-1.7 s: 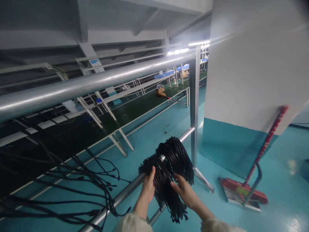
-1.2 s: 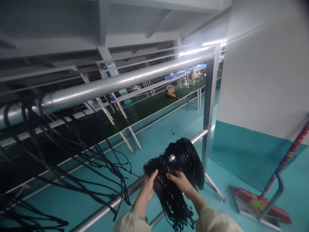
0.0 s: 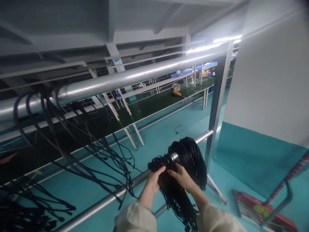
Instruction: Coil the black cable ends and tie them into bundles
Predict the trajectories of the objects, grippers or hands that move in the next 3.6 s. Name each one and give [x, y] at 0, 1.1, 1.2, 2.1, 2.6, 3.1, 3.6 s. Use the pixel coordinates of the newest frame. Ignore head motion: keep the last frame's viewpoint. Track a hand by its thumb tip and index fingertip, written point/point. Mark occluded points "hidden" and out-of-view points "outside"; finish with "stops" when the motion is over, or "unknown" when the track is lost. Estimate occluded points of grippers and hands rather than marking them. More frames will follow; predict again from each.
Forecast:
bundle of black cables: [171, 186] [160, 192] [160, 193] [151, 195] [157, 191] [158, 192] [156, 186]
left hand: [165, 167]/[165, 169] [151, 172]/[156, 175] [153, 174]/[156, 176] [134, 184]/[137, 179] [151, 182]/[153, 178] [152, 174]/[156, 180] [152, 173]/[155, 172]
right hand: [168, 170]/[169, 167] [153, 177]/[157, 171] unknown

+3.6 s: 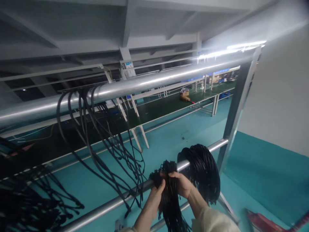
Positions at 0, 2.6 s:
bundle of black cables: [169, 192] [167, 226]
left hand: [165, 178]/[167, 177] [162, 185]/[171, 186]
right hand: [169, 174]/[163, 176] [160, 221]/[161, 190]

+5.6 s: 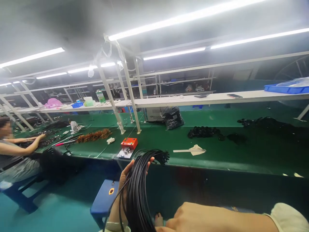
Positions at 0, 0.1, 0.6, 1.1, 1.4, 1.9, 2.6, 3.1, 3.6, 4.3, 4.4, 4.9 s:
bundle of black cables: [138, 190] [137, 176] [149, 136] [155, 135] [155, 151] [156, 162] [156, 154] [158, 158] [158, 160] [159, 145] [159, 145] [162, 147]
left hand: [134, 162]/[147, 156] [137, 153]/[148, 149] [150, 125]/[155, 123] [155, 125]/[159, 124] [151, 140]/[153, 140] [145, 146]/[145, 148] [150, 145]/[148, 144] [152, 148]/[145, 147] unknown
right hand: outside [169, 216]/[151, 208] [162, 148]/[154, 141] [167, 139]/[160, 137] [162, 154]/[158, 152] [164, 163]/[161, 161] [165, 153]/[163, 150] [171, 149]/[181, 147] [172, 151]/[179, 147] [174, 135]/[170, 137] [174, 133]/[171, 135] [175, 132]/[174, 133]

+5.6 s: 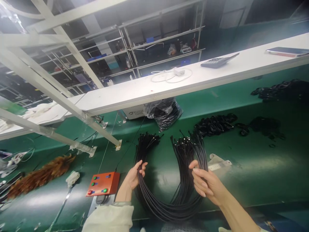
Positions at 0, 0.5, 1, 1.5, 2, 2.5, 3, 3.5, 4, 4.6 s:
bundle of black cables: [167, 210] [160, 201] [153, 187] [155, 186] [168, 184] [177, 174] [185, 169] [178, 162] [204, 157] [204, 180]
left hand: [142, 161]/[145, 162] [140, 161]/[151, 165] [147, 164]/[154, 167] [147, 164]/[145, 162] [140, 168]/[144, 164] [138, 167]/[141, 165] [131, 167]/[133, 166] [153, 159]/[146, 148] [151, 157]/[140, 155] [179, 153]/[192, 156]
right hand: [194, 168]/[191, 168] [156, 168]/[157, 166] [150, 176]/[153, 173] [153, 169]/[154, 165] [162, 155]/[164, 151] [170, 144]/[176, 140] [175, 135]/[182, 131] [167, 137]/[174, 132] [192, 136]/[199, 132] [200, 188]/[194, 175]

